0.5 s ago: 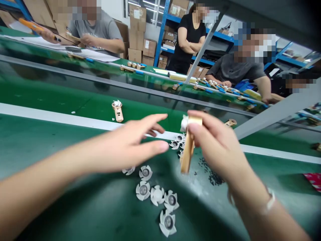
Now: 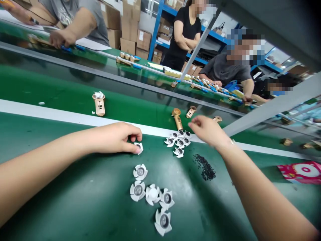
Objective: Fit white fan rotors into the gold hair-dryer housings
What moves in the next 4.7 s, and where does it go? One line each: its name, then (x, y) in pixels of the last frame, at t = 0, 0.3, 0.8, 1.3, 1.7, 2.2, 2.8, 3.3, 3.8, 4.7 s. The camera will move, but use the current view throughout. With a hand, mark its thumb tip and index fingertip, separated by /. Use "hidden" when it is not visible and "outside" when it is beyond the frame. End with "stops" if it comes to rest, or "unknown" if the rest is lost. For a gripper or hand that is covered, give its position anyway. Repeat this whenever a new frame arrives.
gold hair-dryer housing: (191, 112) (191, 112) (191, 112) (191, 112) (191, 112) (191, 112) (164, 97) (171, 135) (170, 139) (171, 130)
white fan rotor: (138, 148) (149, 147) (147, 148) (152, 159) (154, 159) (149, 148) (134, 116) (156, 133) (157, 134) (160, 127)
left hand: (141, 152)/(138, 145) (151, 150)/(146, 144) (147, 156)/(148, 145) (153, 167)/(157, 161) (159, 172)/(159, 162) (156, 154)/(155, 148) (150, 129)/(142, 121) (168, 152)/(156, 131) (167, 153)/(154, 134) (155, 154)/(154, 133)
right hand: (187, 125)/(189, 126) (199, 157)/(195, 157) (193, 149)/(194, 157) (162, 158)/(159, 164) (167, 159)/(163, 163) (167, 149)/(160, 141) (159, 104)/(161, 105) (163, 146)/(163, 149) (165, 149)/(162, 153) (167, 135)/(168, 143)

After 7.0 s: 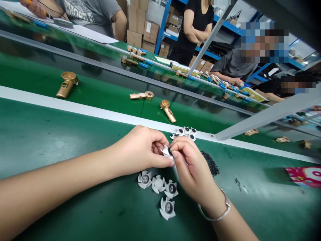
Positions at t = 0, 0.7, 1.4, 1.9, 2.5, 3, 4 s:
gold hair-dryer housing: (141, 96) (125, 91) (198, 156) (201, 150) (196, 146) (197, 150) (199, 114)
white fan rotor: (168, 153) (143, 125) (168, 124) (178, 145) (181, 138) (177, 142) hidden
left hand: (172, 163)/(168, 155) (150, 133)/(144, 123) (176, 145)/(174, 122) (179, 165)/(191, 137) (181, 152)/(185, 125) (176, 168)/(178, 128) (146, 191)/(158, 167)
right hand: (174, 151)/(170, 154) (130, 88)/(132, 85) (190, 165)/(204, 136) (181, 167)/(193, 137) (177, 159)/(193, 134) (175, 162)/(185, 136) (193, 97)/(194, 97)

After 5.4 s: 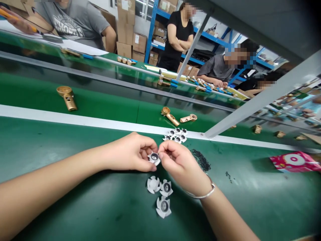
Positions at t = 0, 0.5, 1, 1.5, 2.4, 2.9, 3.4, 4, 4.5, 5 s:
gold hair-dryer housing: (189, 118) (189, 118) (189, 118) (193, 105) (175, 145) (175, 144) (181, 102) (160, 114) stops
white fan rotor: (154, 159) (155, 157) (156, 139) (155, 133) (164, 144) (168, 138) (175, 100) hidden hidden hidden
white fan rotor: (153, 184) (153, 184) (153, 184) (153, 184) (153, 184) (153, 184) (153, 184) (152, 183) (151, 166) (156, 145)
left hand: (156, 168)/(155, 159) (163, 171)/(159, 158) (161, 145)/(162, 139) (158, 146)/(159, 123) (167, 156)/(165, 138) (166, 160)/(169, 129) (162, 158)/(156, 143) (151, 192)/(149, 177) (155, 178)/(152, 171) (161, 153)/(157, 142)
right hand: (164, 154)/(163, 159) (163, 157)/(161, 160) (176, 123)/(175, 118) (194, 114)/(196, 111) (169, 161)/(177, 137) (169, 157)/(179, 138) (175, 107)/(179, 97) (157, 145)/(157, 148) (158, 142)/(158, 145) (164, 147)/(164, 150)

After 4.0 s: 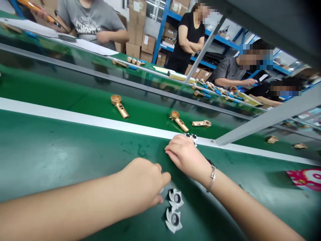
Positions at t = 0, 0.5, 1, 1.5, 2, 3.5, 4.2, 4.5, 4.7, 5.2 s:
gold hair-dryer housing: (202, 124) (202, 124) (202, 124) (202, 124) (202, 124) (190, 163) (183, 157) (185, 159) (193, 132) (130, 104)
white fan rotor: (161, 191) (164, 175) (171, 152) (170, 153) (168, 151) (176, 150) (177, 149) (187, 128) (192, 117) hidden
white fan rotor: (176, 198) (176, 198) (176, 198) (176, 198) (176, 198) (176, 198) (176, 198) (176, 198) (176, 198) (173, 186)
left hand: (161, 201)/(158, 184) (169, 189)/(165, 180) (176, 162)/(171, 149) (173, 164)/(169, 149) (172, 160)/(167, 147) (182, 165)/(185, 144) (184, 163)/(184, 139) (197, 187)/(183, 139) (182, 168)/(184, 144) (172, 191)/(178, 191)
right hand: (167, 151)/(166, 153) (168, 147)/(168, 150) (178, 155)/(179, 159) (177, 154)/(177, 158) (176, 154)/(173, 156) (187, 167)/(194, 146) (179, 168)/(187, 151) (179, 167)/(187, 151) (189, 118)/(190, 116) (197, 138)/(196, 139)

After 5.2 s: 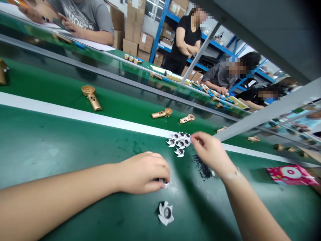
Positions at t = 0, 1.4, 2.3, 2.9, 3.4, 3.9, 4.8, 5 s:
gold hair-dryer housing: (187, 119) (187, 119) (186, 115) (181, 160) (180, 166) (183, 166) (192, 170) (190, 165)
white fan rotor: (165, 182) (163, 162) (148, 113) (164, 141) (173, 158) (174, 159) (181, 161) (180, 160)
left hand: (164, 187)/(169, 186) (164, 171)/(165, 162) (152, 111)/(147, 114) (168, 147)/(170, 134) (176, 166)/(180, 150) (176, 167)/(185, 153) (177, 190)/(194, 153) (180, 200)/(195, 154)
right hand: (189, 136)/(188, 138) (168, 163)/(166, 165) (183, 126)/(187, 118) (177, 173)/(182, 153) (163, 174)/(170, 139) (166, 169)/(171, 139) (169, 171)/(178, 132) (169, 168)/(173, 133)

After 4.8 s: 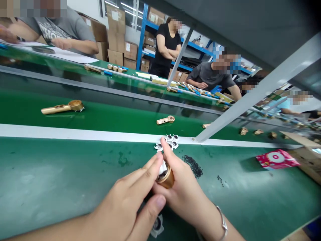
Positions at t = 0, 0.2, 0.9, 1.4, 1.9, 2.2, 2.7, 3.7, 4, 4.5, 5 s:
gold hair-dryer housing: (166, 176) (164, 171) (117, 121) stops
gold hair-dryer housing: (166, 120) (166, 120) (166, 120) (166, 120) (166, 120) (166, 120) (166, 120) (158, 158) (152, 164) (150, 161) (153, 161)
white fan rotor: (157, 226) (157, 226) (158, 216) (156, 189) (153, 181) (153, 182) (152, 180) (132, 135) (146, 152) (146, 155) (148, 157)
left hand: (157, 199)/(167, 159) (160, 210)/(167, 160) (155, 238)/(162, 209) (155, 202)/(156, 190) (158, 195)/(153, 184) (157, 197)/(152, 184) (156, 193)/(152, 181) (137, 151)/(133, 132) (148, 167)/(150, 146) (148, 168)/(152, 149) (148, 171)/(152, 151)
right hand: (151, 180)/(157, 138) (151, 176)/(154, 140) (157, 129)/(163, 135) (192, 168)/(188, 168) (180, 166)/(180, 172) (157, 182)/(157, 189) (159, 185)/(153, 189) (154, 156)/(160, 138) (149, 175)/(159, 145) stops

